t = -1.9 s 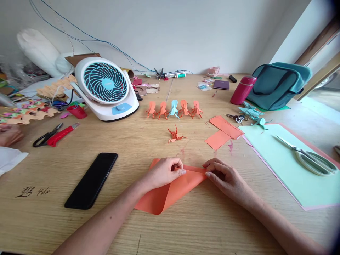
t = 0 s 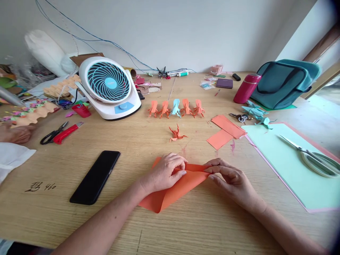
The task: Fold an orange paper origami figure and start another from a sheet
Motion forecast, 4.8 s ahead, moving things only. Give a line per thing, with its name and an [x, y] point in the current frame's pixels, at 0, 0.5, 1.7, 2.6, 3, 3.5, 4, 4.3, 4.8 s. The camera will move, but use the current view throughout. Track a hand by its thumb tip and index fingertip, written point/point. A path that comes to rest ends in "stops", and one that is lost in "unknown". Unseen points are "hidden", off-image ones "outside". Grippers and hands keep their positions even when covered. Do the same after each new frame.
large orange paper sheet: [173, 190] [173, 188] [169, 185] [179, 179] [187, 177] [202, 180] [204, 180] [219, 175] [221, 170]
left hand: [184, 172]/[181, 174] [182, 165]/[179, 168] [176, 164]/[173, 168] [176, 161]/[174, 166] [180, 161]/[178, 169] [191, 168]/[191, 177] [196, 167]/[198, 169] [217, 179]/[215, 177] [211, 168]/[209, 173]
right hand: [210, 175]/[204, 175] [210, 171]/[208, 167] [209, 175]/[210, 180] [214, 171]/[216, 174] [218, 168]/[219, 159] [225, 175]/[215, 168] [223, 173]/[218, 170] [228, 176]/[221, 170] [230, 169]/[223, 165]

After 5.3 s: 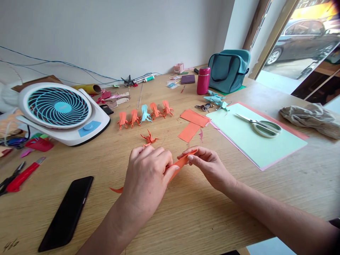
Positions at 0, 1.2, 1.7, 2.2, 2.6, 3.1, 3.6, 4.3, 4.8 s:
large orange paper sheet: [178, 164] [177, 171] [176, 175] [176, 175] [172, 178] [168, 175] [167, 171] [162, 177] [159, 176]
left hand: [174, 165]/[168, 171] [174, 165]/[168, 174] [174, 166]/[168, 173] [173, 166]/[167, 173] [173, 166]/[168, 172] [167, 162]/[164, 165] [164, 160]/[162, 163] [161, 163]/[161, 169] [152, 163]/[149, 168]
right hand: [187, 156]/[184, 157] [191, 152]/[188, 154] [191, 154]/[191, 158] [193, 152]/[190, 158] [193, 152]/[191, 156] [195, 146]/[194, 152] [195, 147]/[194, 153] [186, 157]/[189, 160] [188, 155]/[190, 158]

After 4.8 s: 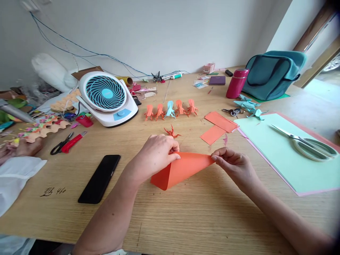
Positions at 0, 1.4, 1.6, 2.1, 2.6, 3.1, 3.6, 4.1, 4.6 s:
large orange paper sheet: [180, 169] [174, 178] [176, 178] [174, 168] [169, 169] [168, 171] stops
left hand: [176, 155]/[173, 158] [177, 163]/[180, 165] [180, 165]/[177, 174] [191, 182]/[188, 173] [197, 189]/[192, 170] [195, 191]/[191, 171] [193, 194]/[192, 169] [194, 198]/[192, 169] [193, 183]/[191, 170]
right hand: [212, 156]/[212, 159] [209, 171]/[198, 172] [208, 171]/[198, 173] [208, 172]/[198, 171] [213, 167]/[201, 167] [224, 186]/[206, 174] [227, 199]/[212, 179] [218, 192]/[206, 177] [214, 191]/[202, 179]

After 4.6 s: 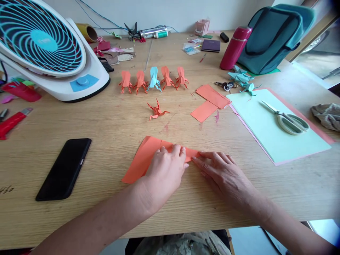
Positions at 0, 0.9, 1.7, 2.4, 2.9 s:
large orange paper sheet: [153, 156] [151, 156] [151, 158] [151, 157] [160, 158]
left hand: [182, 164]/[179, 151] [183, 162]/[178, 158] [180, 167]/[180, 157] [174, 169]/[187, 162] [151, 184]/[166, 176]
right hand: [204, 170]/[192, 160] [198, 151]/[184, 152] [171, 148]/[164, 148] [171, 148]/[164, 148] [173, 145]/[163, 147]

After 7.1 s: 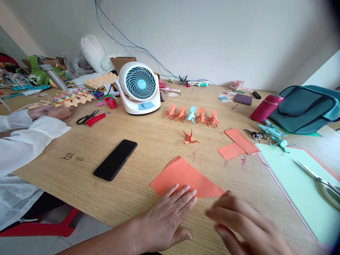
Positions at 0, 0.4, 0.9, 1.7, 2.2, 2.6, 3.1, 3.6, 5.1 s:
large orange paper sheet: [183, 179] [183, 177] [189, 171] [190, 167] [190, 166] [192, 169] [193, 169] [194, 171] [192, 173]
left hand: [192, 238]/[197, 199] [202, 236]/[200, 199] [201, 220]/[204, 194] [195, 205]/[204, 192] [192, 194]/[199, 190] [182, 187]/[190, 185] [168, 182]/[176, 177] [164, 180]/[171, 175] [188, 162]/[190, 155]
right hand: [217, 238]/[199, 232] [214, 210]/[200, 200] [216, 203]/[202, 195] [215, 202]/[200, 192] [216, 201]/[202, 193] [222, 203]/[208, 198] [228, 206]/[221, 208] [231, 211]/[228, 214] [230, 184]/[221, 178]

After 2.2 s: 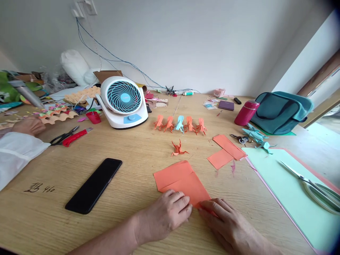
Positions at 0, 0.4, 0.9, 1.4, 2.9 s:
large orange paper sheet: [181, 182] [183, 185] [184, 185] [185, 187] [184, 189]
left hand: [185, 216]/[192, 209] [173, 209]/[183, 205] [158, 205]/[166, 198] [153, 203]/[161, 195] [178, 177]/[181, 169]
right hand: [212, 220]/[196, 212] [217, 222]/[203, 218] [223, 225]/[217, 228] [227, 232]/[225, 235] [223, 197]/[214, 192]

